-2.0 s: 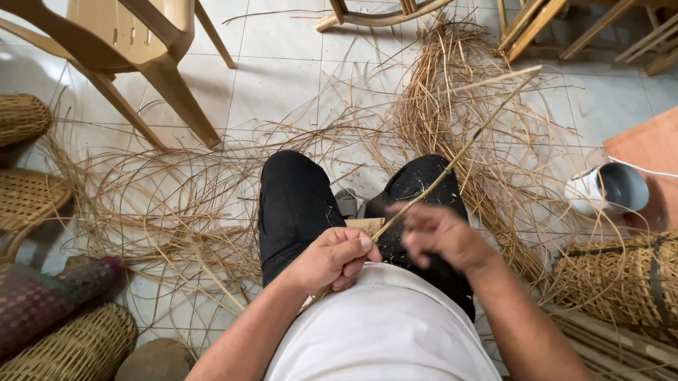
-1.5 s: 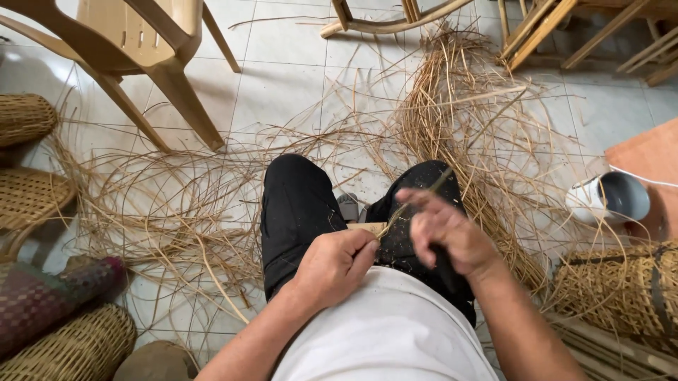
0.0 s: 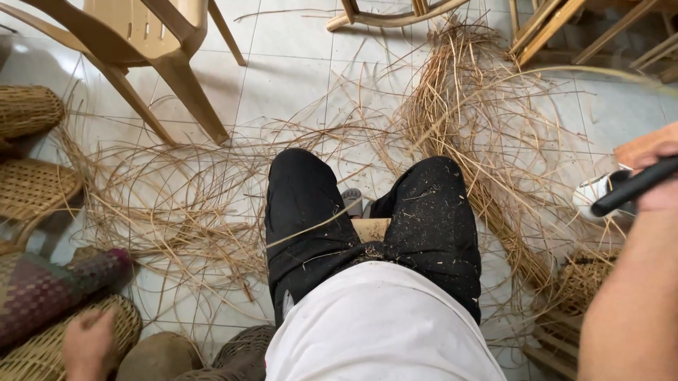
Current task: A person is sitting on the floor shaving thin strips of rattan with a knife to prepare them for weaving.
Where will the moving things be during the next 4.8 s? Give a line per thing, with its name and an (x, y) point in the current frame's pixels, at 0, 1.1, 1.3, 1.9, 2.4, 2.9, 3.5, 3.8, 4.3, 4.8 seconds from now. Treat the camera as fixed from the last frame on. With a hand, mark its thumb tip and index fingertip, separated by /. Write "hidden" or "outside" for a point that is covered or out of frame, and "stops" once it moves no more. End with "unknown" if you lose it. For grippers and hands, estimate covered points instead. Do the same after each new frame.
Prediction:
black-handled knife: (648, 178) (496, 204) (464, 195) (435, 252) (466, 204) (398, 222) (392, 224) (391, 218) (389, 222) (390, 226)
long thin rattan strip: (551, 70) (518, 188) (492, 190) (473, 179) (462, 182) (456, 170) (460, 162) (468, 167) (468, 165) (477, 171)
left hand: (110, 311)/(98, 318) (426, 214)/(430, 173) (390, 229)/(392, 230) (387, 241)/(388, 252) (387, 248)/(386, 251) (385, 227)/(394, 231) (402, 252)/(425, 231) (406, 246)/(416, 238) (404, 247)/(408, 244) (408, 254)/(423, 233)
right hand: outside (503, 197)/(492, 183) (469, 206)/(453, 189) (434, 232)/(411, 194) (457, 203)/(437, 176) (407, 244)/(393, 199) (401, 251)/(398, 192) (401, 251)/(398, 197) (403, 253)/(402, 200) (403, 258)/(410, 191)

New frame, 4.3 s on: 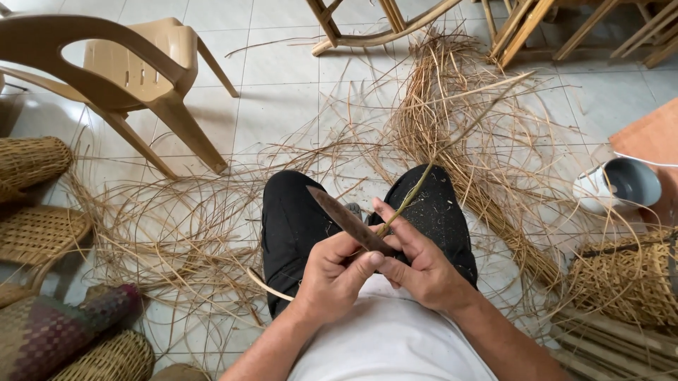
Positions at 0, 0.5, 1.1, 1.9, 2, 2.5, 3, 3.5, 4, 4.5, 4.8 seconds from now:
black-handled knife: (362, 233) (364, 237) (364, 230) (358, 230) (358, 232) (360, 235) (355, 234) (399, 217) (369, 238) (390, 218) (415, 208)
long thin rattan strip: (428, 171) (436, 177) (421, 177) (425, 176) (426, 176) (435, 178) (416, 174) (417, 177) (427, 190) (420, 185) (425, 182)
left hand: (377, 256)/(381, 253) (379, 262)/(393, 241) (379, 255)/(389, 234) (374, 256)/(381, 243) (374, 258)/(383, 239) (372, 265)/(386, 238) (370, 267)/(388, 240) (363, 245)/(377, 231) (362, 247)/(372, 248) (369, 251)/(370, 244) (359, 251)/(359, 236)
right hand: (378, 262)/(373, 211) (378, 266)/(380, 202) (375, 261)/(374, 201) (370, 261)/(374, 200) (370, 262)/(371, 201) (372, 266)/(373, 200) (368, 265)/(369, 196) (402, 243)/(387, 193) (385, 259)/(372, 214) (381, 252)/(378, 236) (402, 230)/(406, 230)

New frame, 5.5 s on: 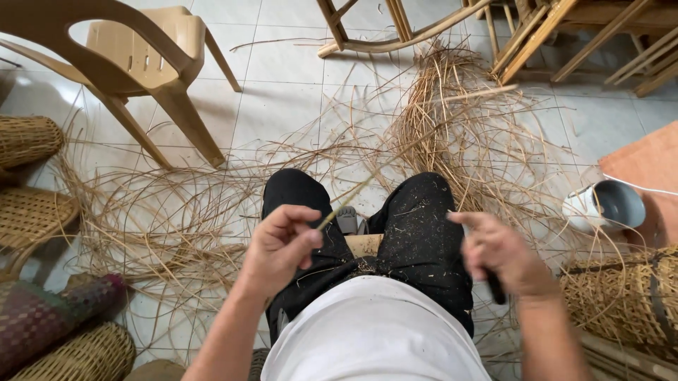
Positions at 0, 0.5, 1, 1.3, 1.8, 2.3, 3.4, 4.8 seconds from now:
black-handled knife: (479, 254) (443, 204) (417, 208) (437, 205) (497, 214) (404, 261) (428, 238) (418, 234)
long thin rattan strip: (366, 182) (425, 196) (434, 189) (428, 204) (401, 202) (436, 199) (431, 182) (416, 191)
left hand: (318, 234)/(318, 213) (347, 259)/(347, 235) (349, 262)/(348, 240) (345, 262)/(345, 239) (323, 270)/(321, 252) (376, 259)/(380, 220) (374, 240)/(378, 237) (358, 243)/(366, 241)
right hand: (472, 248)/(456, 213) (419, 213)/(414, 223) (401, 223)/(389, 195) (416, 217)/(404, 216) (496, 183)/(492, 189) (424, 269)/(404, 227) (418, 225)/(401, 189) (411, 229)/(393, 197)

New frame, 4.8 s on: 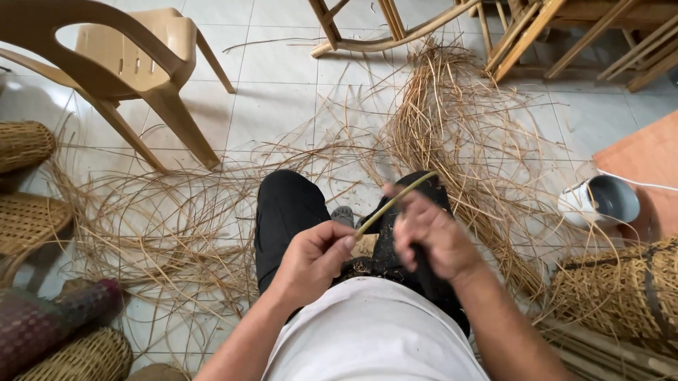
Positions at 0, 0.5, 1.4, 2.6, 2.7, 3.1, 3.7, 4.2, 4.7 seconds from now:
black-handled knife: (411, 233) (411, 244) (357, 246) (362, 232) (358, 239) (361, 235) (358, 239) stops
long thin rattan strip: (408, 189) (403, 198) (403, 202) (408, 208) (409, 207) (407, 206) (410, 213) (401, 199) (410, 205)
left hand: (351, 243)/(359, 241) (352, 246)/(358, 246) (354, 248)/(362, 249) (362, 256)/(372, 249) (365, 261)/(378, 251) (374, 253)/(385, 250) (370, 257)/(379, 251) (363, 263)/(371, 247) (369, 252)/(378, 246)
right hand: (404, 227)/(386, 196) (400, 236)/(382, 200) (375, 251)/(354, 215) (369, 258)/(361, 211) (368, 262)/(355, 217) (372, 259)/(360, 213) (370, 262)/(355, 215) stops

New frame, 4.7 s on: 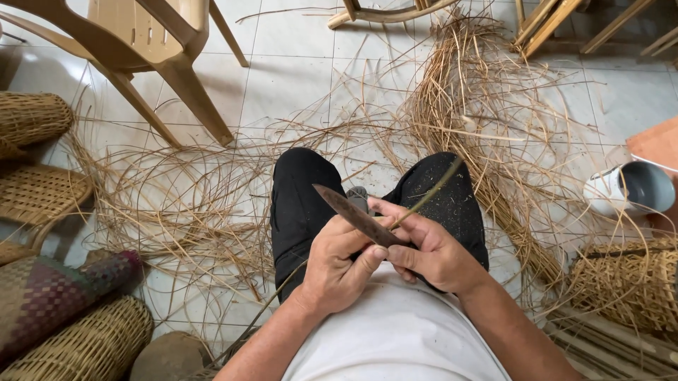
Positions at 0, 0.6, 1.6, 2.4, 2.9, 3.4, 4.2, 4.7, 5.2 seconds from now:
black-handled knife: (373, 230) (417, 247) (442, 224) (403, 247) (445, 216) (381, 236) (377, 235) (409, 212) (398, 218)
long thin rattan strip: (432, 193) (437, 192) (427, 190) (448, 177) (440, 174) (442, 178) (450, 171) stops
left hand: (388, 241)/(397, 234) (361, 246)/(372, 246) (366, 241)/(374, 228) (370, 237)/(379, 242) (369, 243)/(373, 237) (373, 239)/(381, 243) (376, 238)/(386, 243) (370, 244)/(383, 233) (376, 244)/(392, 240)
right hand: (387, 253)/(370, 203) (411, 232)/(388, 199) (431, 214)/(405, 182) (405, 236)/(383, 202) (432, 208)/(413, 172) (407, 240)/(385, 204) (401, 241)/(381, 207) (412, 224)/(398, 194) (402, 235)/(390, 200)

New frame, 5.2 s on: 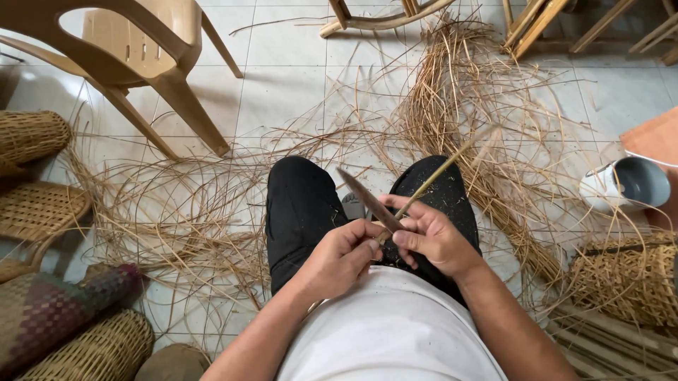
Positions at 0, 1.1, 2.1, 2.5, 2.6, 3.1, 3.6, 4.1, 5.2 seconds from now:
black-handled knife: (390, 220) (373, 227) (413, 209) (458, 212) (454, 210) (371, 244) (433, 206) (375, 241) (403, 246)
long thin rattan strip: (436, 175) (430, 184) (447, 171) (453, 173) (445, 174) (442, 189) (442, 175) (433, 181) (453, 183)
left hand: (369, 246)/(384, 242) (387, 241)/(390, 247) (368, 247)/(378, 236) (356, 251)/(362, 240) (358, 250)/(365, 242) (362, 249)/(370, 244) (359, 253)/(366, 240) (363, 249)/(372, 246) (365, 251)/(369, 253)
right hand: (395, 236)/(381, 202) (385, 248)/(370, 209) (415, 220)/(399, 192) (444, 200)/(428, 174) (435, 205)/(418, 172) (396, 242)/(372, 216) (421, 209)/(404, 178) (395, 246)/(374, 214) (403, 239)/(381, 212)

